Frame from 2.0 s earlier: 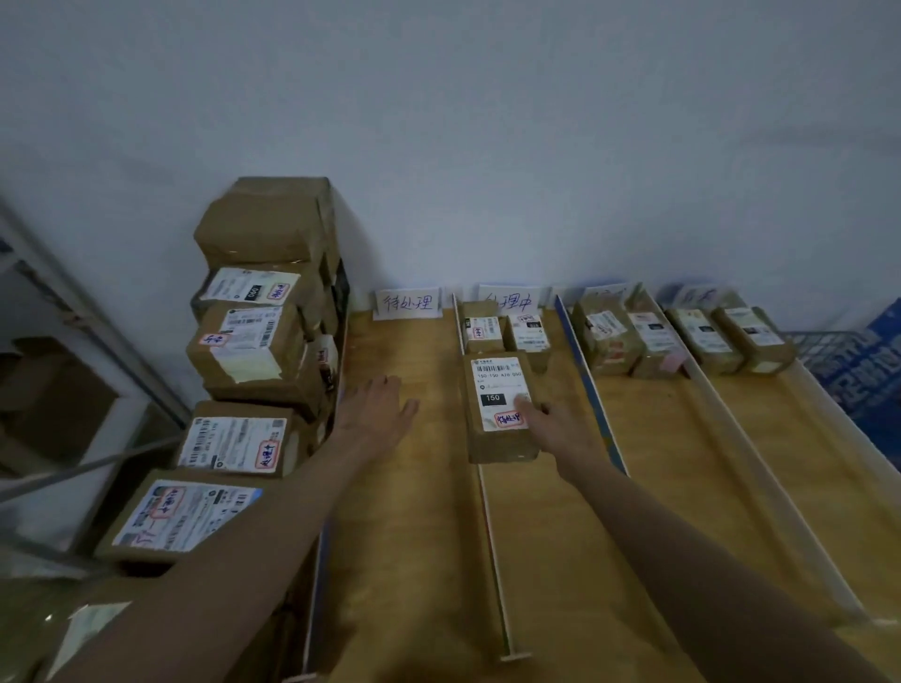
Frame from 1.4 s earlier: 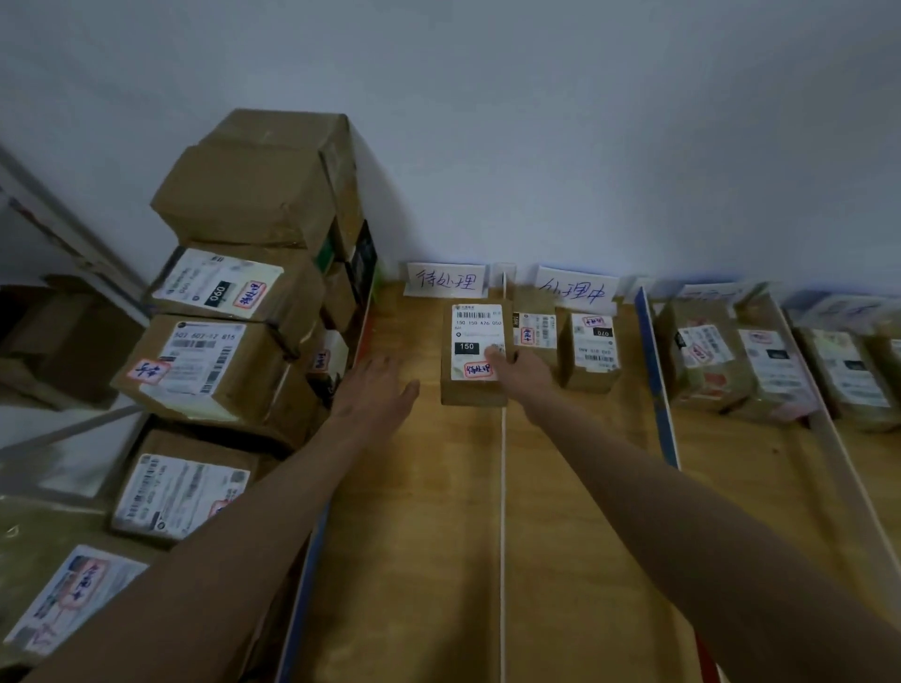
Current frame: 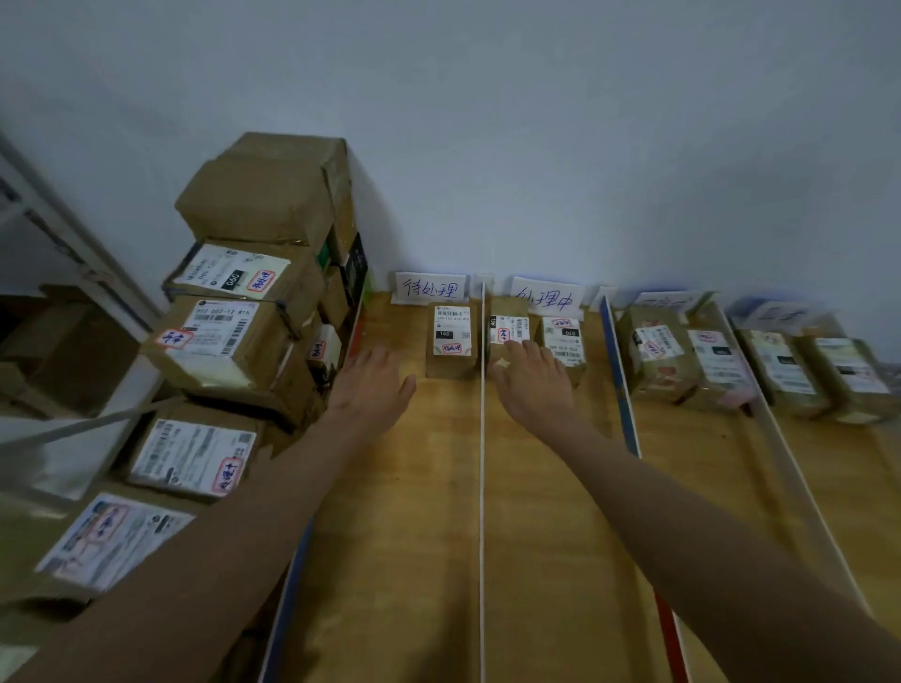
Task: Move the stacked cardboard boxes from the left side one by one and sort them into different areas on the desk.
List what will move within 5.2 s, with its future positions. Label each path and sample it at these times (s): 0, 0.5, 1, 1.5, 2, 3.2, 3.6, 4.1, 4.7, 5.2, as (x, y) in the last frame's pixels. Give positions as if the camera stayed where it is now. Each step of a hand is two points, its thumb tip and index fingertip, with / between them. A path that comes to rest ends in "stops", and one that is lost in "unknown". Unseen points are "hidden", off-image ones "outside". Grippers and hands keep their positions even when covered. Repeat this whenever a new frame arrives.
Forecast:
cardboard box with blue-marked label: (113, 546) (113, 546) (113, 546) (133, 549) (110, 563) (266, 636) (369, 652) (592, 632) (611, 532) (548, 434)
left hand: (413, 373)/(399, 357) (357, 468)/(347, 437) (90, 552)/(87, 511) (73, 538)/(77, 526) (28, 547)/(42, 532) (169, 677)/(226, 678) (309, 667)/outside (490, 596)/(453, 639) (513, 529)/(484, 492) (482, 441)/(463, 420)
right hand: (498, 363)/(509, 347) (452, 449)/(476, 425) (237, 550)/(291, 513) (170, 555)/(198, 554) (150, 548)/(179, 547) (290, 638)/(335, 625) outside/(418, 671) (626, 680)/(610, 655) (652, 543)/(631, 552) (571, 439)/(557, 455)

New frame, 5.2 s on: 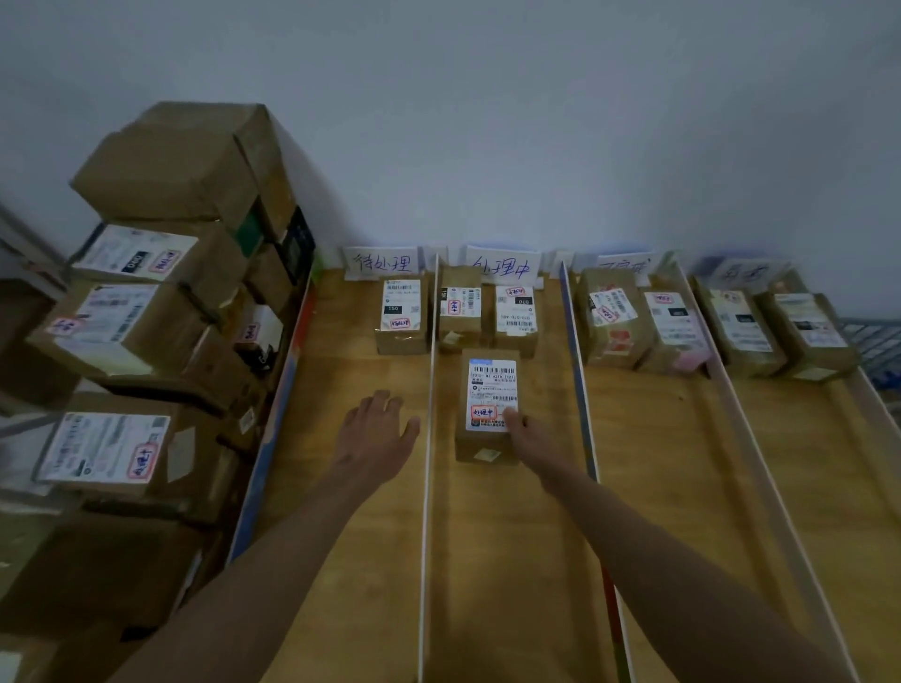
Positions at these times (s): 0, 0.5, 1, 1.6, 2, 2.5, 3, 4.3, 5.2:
cardboard box with blue-marked label: (489, 404) (464, 385) stops
flat cardboard box with pale yellow label: outside outside outside outside outside outside outside outside (702, 468)
left hand: (415, 414)/(400, 394) (410, 397)/(397, 382) (390, 401)/(377, 372) (228, 641)/(215, 589) outside outside outside outside/(543, 612) (630, 436)/(606, 405)
right hand: (507, 408)/(498, 424) (477, 393)/(473, 405) (504, 385)/(517, 368) (391, 574)/(407, 519) (165, 653)/(204, 583) outside/(45, 606) outside outside (740, 479)/(733, 497)

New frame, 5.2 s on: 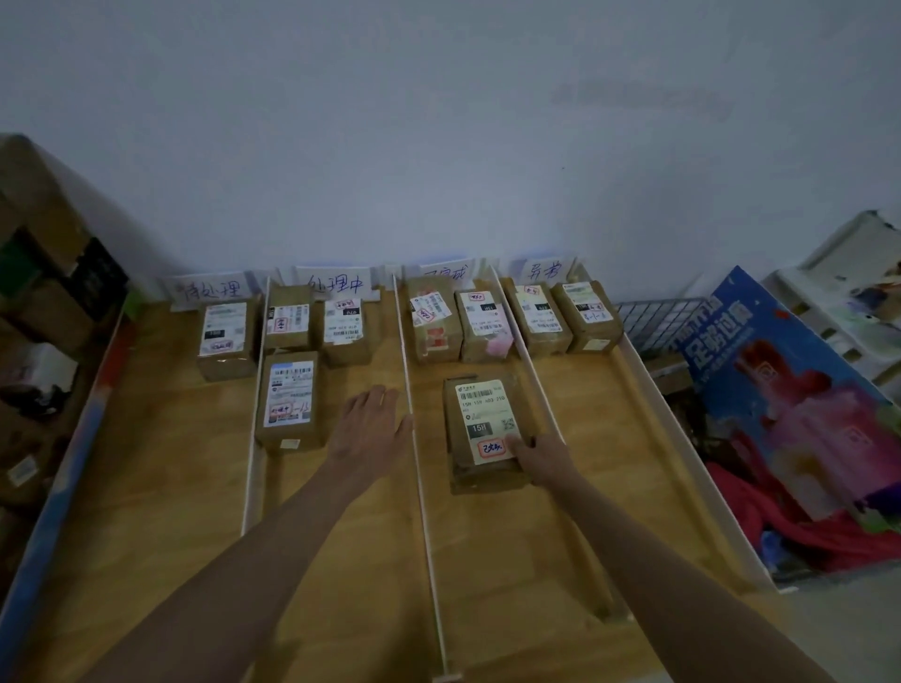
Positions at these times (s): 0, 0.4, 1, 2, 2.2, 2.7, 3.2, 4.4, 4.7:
flat cardboard box with pale yellow label: (484, 431) (457, 396) (446, 392) stops
left hand: (410, 412)/(396, 390) (397, 392)/(381, 373) (389, 398)/(374, 382) (246, 513)/(212, 483) (124, 565)/(86, 537) outside outside outside outside
right hand: (507, 433)/(511, 450) (477, 404)/(483, 418) (460, 400)/(472, 412) (393, 436)/(393, 403) (300, 461)/(302, 417) outside outside outside outside

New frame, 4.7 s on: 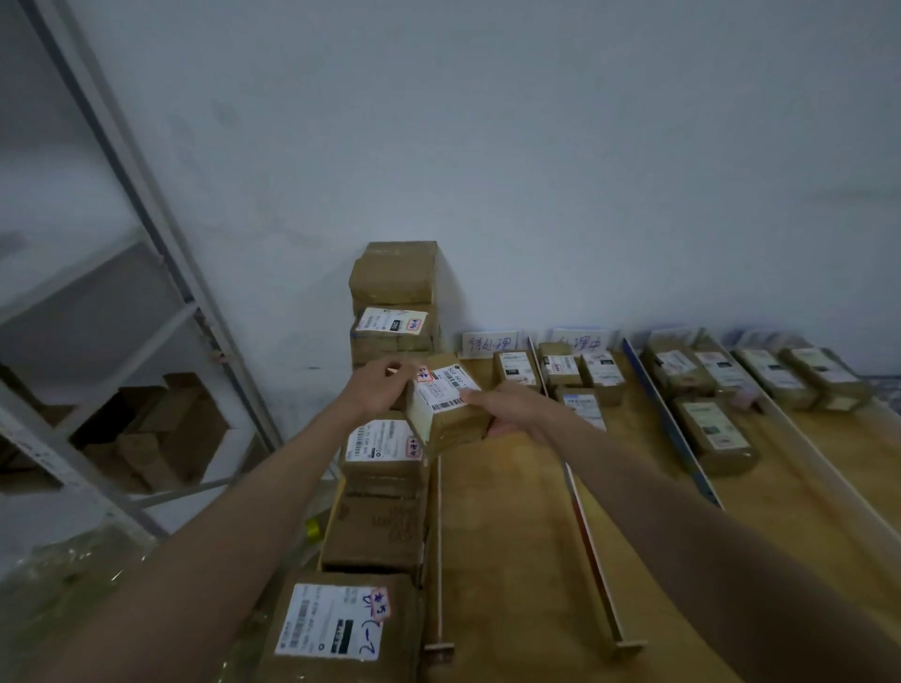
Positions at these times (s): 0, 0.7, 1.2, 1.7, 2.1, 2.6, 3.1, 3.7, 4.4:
small cardboard box with wraparound label: (445, 403) (805, 526) outside outside outside (875, 442) (818, 431) stops
left hand: (418, 361)/(416, 371) (700, 479)/(663, 450) outside/(867, 511) outside/(887, 463) outside/(861, 426) (856, 437)/(816, 421) (822, 452)/(784, 436) (823, 432)/(787, 418) (704, 581)/(650, 557)
right hand: (460, 392)/(467, 403) (844, 525)/(852, 548) outside outside outside (896, 435)/(898, 459) (837, 432)/(839, 450) (891, 415)/(874, 396) (772, 516)/(742, 478)

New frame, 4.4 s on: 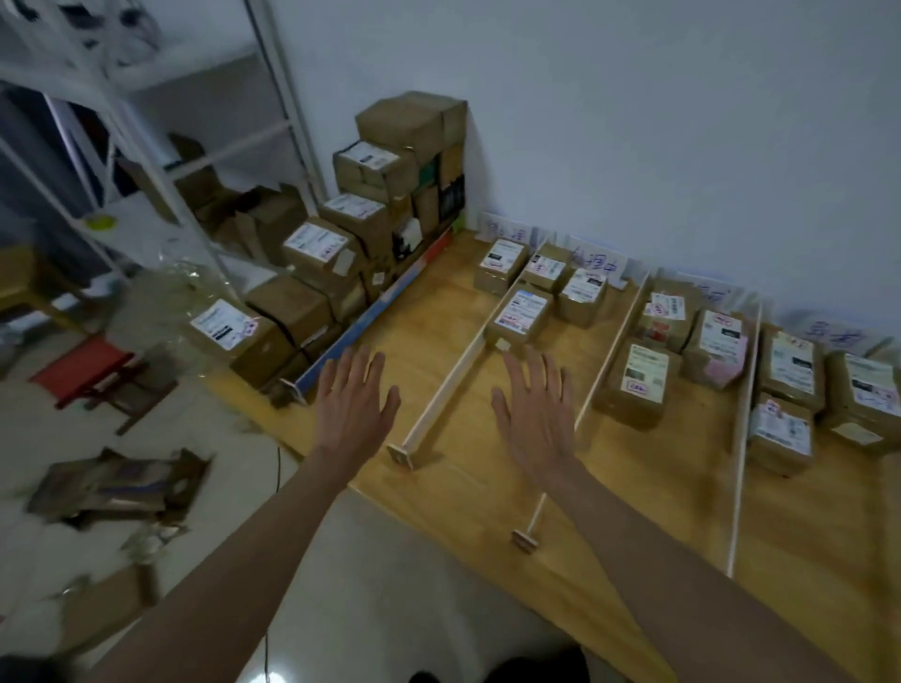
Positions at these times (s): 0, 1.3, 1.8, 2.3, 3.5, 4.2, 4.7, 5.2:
cardboard box with white barcode label: (322, 251) (322, 251) (323, 251) (298, 246) (533, 338) (562, 335) (562, 328) (554, 319)
left hand: (394, 388)/(375, 360) (279, 233)/(274, 225) (297, 226)/(301, 235) (282, 209)/(292, 213) (458, 293)/(462, 274) (491, 300)/(490, 284) (487, 308)/(485, 294) (464, 252)/(461, 235)
right hand: (500, 388)/(512, 359) (329, 230)/(354, 242) (334, 241)/(343, 245) (293, 236)/(315, 239) (541, 344)/(543, 361) (571, 340)/(573, 355) (567, 335)/(573, 351) (539, 255)/(561, 247)

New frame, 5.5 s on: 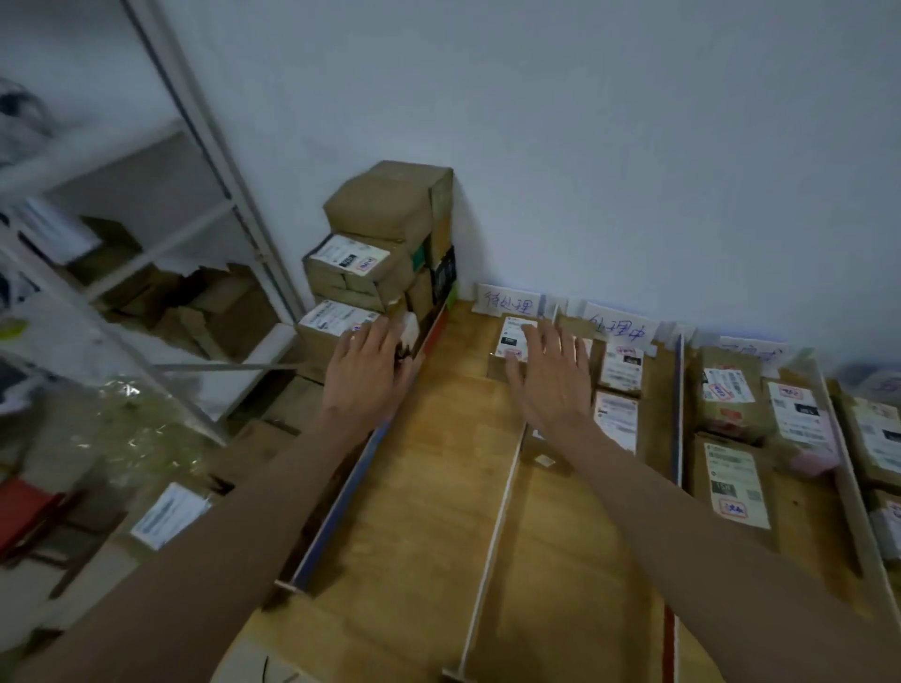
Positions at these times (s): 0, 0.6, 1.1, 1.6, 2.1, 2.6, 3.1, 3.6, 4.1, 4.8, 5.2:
cardboard box with 060 label: (358, 268) (358, 268) (358, 268) (355, 269) (337, 248) (396, 267) (464, 323) (434, 370) (453, 345) (463, 332) (464, 324)
left hand: (407, 356)/(396, 329) (281, 335)/(272, 311) (287, 269)/(281, 251) (315, 248)/(310, 269) (290, 214)/(294, 231) (364, 205)/(366, 221) (442, 331)/(440, 332) (423, 375)/(408, 382) (448, 346)/(429, 355) (454, 343)/(442, 335) (469, 368)/(464, 342)
right hand: (515, 353)/(530, 330) (399, 334)/(419, 316) (370, 280)/(401, 271) (378, 260)/(397, 278) (349, 247)/(387, 244) (409, 286)/(427, 297) (478, 336)/(489, 359) (512, 385)/(529, 374) (526, 369)/(544, 356) (536, 369)/(552, 357) (535, 367)/(553, 353)

